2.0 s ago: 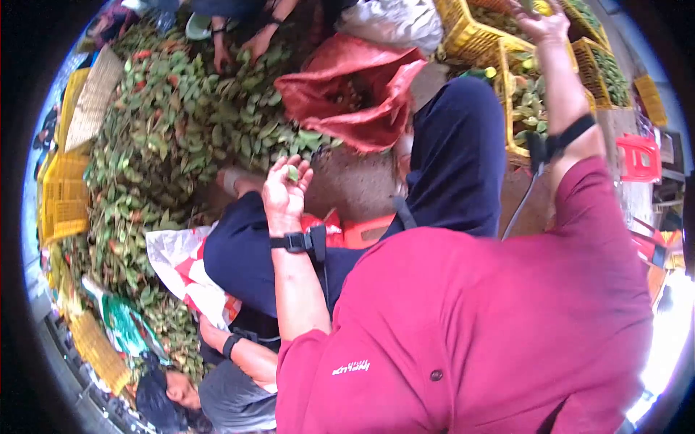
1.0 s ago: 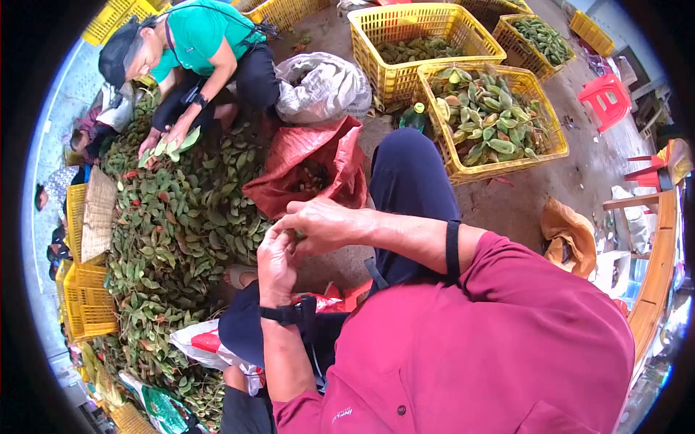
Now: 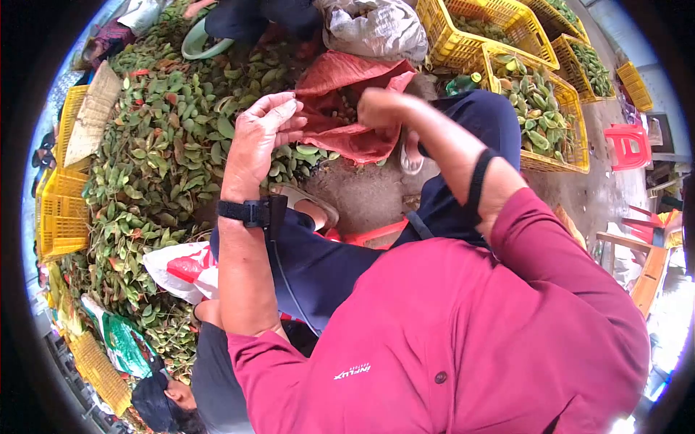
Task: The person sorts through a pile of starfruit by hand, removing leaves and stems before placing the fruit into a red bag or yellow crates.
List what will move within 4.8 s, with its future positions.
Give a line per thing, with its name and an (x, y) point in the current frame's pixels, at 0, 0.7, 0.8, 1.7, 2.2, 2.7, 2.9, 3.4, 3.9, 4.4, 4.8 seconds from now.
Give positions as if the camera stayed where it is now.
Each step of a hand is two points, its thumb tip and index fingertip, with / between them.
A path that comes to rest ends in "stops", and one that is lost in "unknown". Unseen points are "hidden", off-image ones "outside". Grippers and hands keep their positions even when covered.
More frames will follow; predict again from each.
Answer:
small green pod with stem: hidden hidden hidden hidden hidden (351, 191) (324, 175) (465, 2) hidden hidden hidden
left hand: (287, 103)/(294, 98) (255, 82)/(259, 81) (258, 82)/(260, 83) (269, 85)/(267, 81) (266, 96)/(262, 87) (256, 92)/(255, 84) (247, 72)/(249, 71) (269, 51)/(272, 48) (259, 58)/(262, 57) (256, 58)/(256, 55) (268, 61)/(267, 57)
right hand: (370, 125)/(375, 124) (375, 160)/(389, 149) (374, 162)/(386, 150) (372, 156)/(380, 153) (355, 164)/(362, 163) (351, 197)/(348, 195) (316, 167)/(316, 172) (479, 8)/(463, 7) (355, 100)/(359, 99) (352, 92)/(348, 86) (347, 124)/(346, 121)

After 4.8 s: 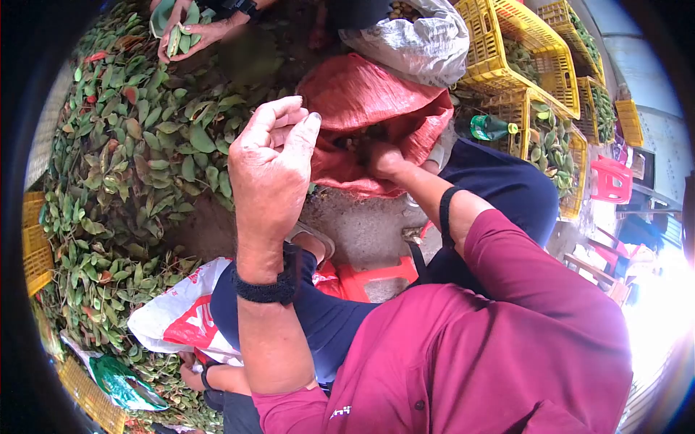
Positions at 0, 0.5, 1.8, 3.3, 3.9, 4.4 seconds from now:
left hand: (311, 119)/(304, 101) (309, 113)/(301, 95) (422, 194)/(422, 175) (358, 231)/(348, 208) (272, 254)/(274, 219) (292, 147)/(283, 126)
right hand: (363, 157)/(359, 151) (371, 145)/(380, 141) (425, 198)/(408, 195) (559, 165)/(536, 159) (446, 264)/(442, 270) (416, 190)/(414, 199)

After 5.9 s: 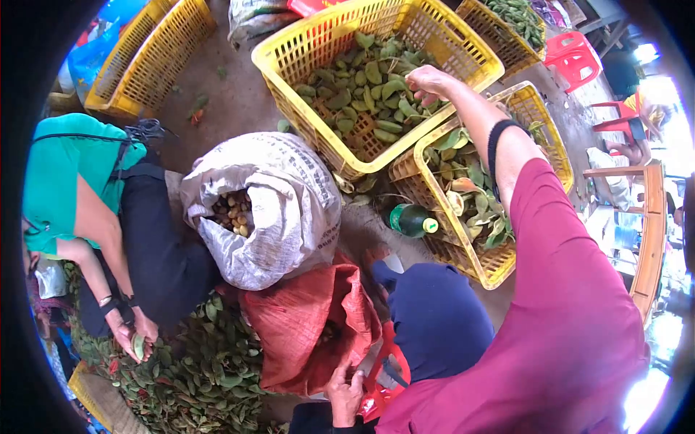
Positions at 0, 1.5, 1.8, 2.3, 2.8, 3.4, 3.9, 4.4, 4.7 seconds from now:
long pale green pod with stem: hidden (365, 75) (335, 165) (273, 421) (291, 433) (299, 417) (317, 400) (344, 412) (359, 418)
left hand: (359, 374)/(350, 362) (329, 377)/(318, 367) (296, 416)/(285, 393) (264, 425)/(259, 411) outside/(289, 427) (297, 423)/(302, 414) (322, 406)/(306, 391) (359, 416)/(363, 416) (363, 413)/(356, 408)
right hand: (405, 79)/(407, 84) (366, 71)/(373, 80) (385, 144)/(387, 168) (291, 425)/(298, 419) outside/(297, 430) (304, 417)/(302, 409) (319, 406)/(321, 400) (358, 421)/(350, 420) (365, 431)/(362, 420)

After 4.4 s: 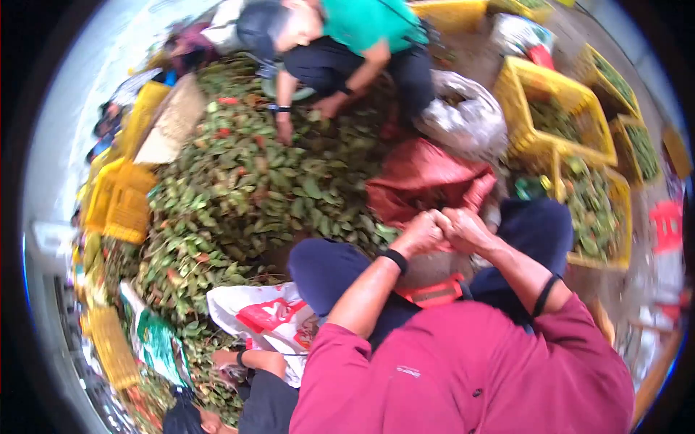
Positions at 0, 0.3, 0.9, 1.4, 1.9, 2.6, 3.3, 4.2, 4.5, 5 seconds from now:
long pale green pod with stem: (440, 216) (441, 234) (436, 235) (429, 232) (433, 218) (438, 218) (445, 212) (427, 219) (421, 218) (570, 187)
left hand: (444, 231)/(445, 234) (441, 241)/(439, 234) (432, 244)/(430, 237) (425, 236)/(423, 230) (427, 224)/(430, 216) (435, 224)/(429, 219) (438, 217)/(446, 213) (429, 222)/(435, 223) (423, 221)/(428, 221) (398, 189)/(408, 198)
right hand: (443, 230)/(441, 221) (444, 237)/(443, 236) (436, 244)/(437, 239) (430, 242)/(435, 237) (432, 222)/(438, 221) (441, 219)/(446, 223) (446, 213)/(445, 216) (434, 221)/(433, 219) (430, 220)/(427, 218) (586, 196)/(579, 192)

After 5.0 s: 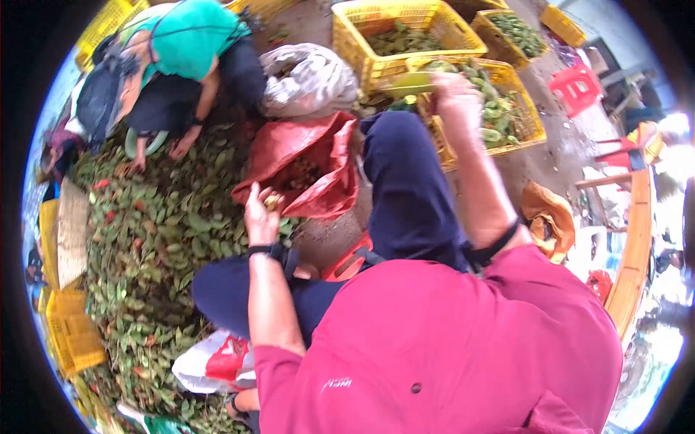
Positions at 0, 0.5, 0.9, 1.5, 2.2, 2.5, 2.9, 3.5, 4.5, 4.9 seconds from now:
handful of green pods with a twig: hidden hidden hidden hidden (220, 214) (220, 214) (219, 213) (211, 221) (211, 222) (194, 231)
left hand: (253, 183)/(269, 186) (226, 190)/(242, 191) (174, 260)/(195, 244) (194, 238)/(206, 241) (233, 235)/(243, 253) (238, 223)/(242, 231) (227, 232)/(239, 239) (221, 235)/(238, 235) (226, 241)/(240, 233) (213, 261)/(219, 246)
right hand: (435, 81)/(425, 82) (483, 85)/(475, 87) (310, 161)/(306, 155) (264, 193)/(266, 184) (271, 219)/(284, 223) (248, 218)/(259, 219) (239, 216)/(245, 203) (228, 229)/(219, 205) (229, 240)/(220, 228) (217, 259)/(203, 248)

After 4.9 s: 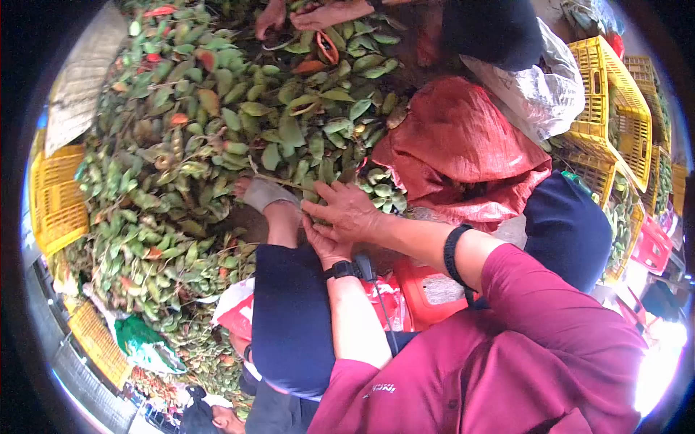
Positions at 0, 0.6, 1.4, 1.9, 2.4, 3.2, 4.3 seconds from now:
handful of green pods with a twig: (320, 197) (483, 332) (672, 303) hidden hidden hidden hidden
handful of green pods: hidden hidden hidden hidden hidden (325, 168) (318, 154)
left hand: (302, 213)/(318, 194) (364, 301)/(375, 256) (607, 233)/(614, 198) (655, 178)/(643, 159) (306, 198)/(314, 192) (379, 220)/(359, 213) (328, 180)/(294, 179)
right hand: (320, 230)/(305, 204) (381, 326)/(378, 312) (624, 310)/(660, 285) (681, 224)/(676, 212) (670, 193)/(663, 191) (386, 213)/(399, 206) (354, 128)/(354, 93)

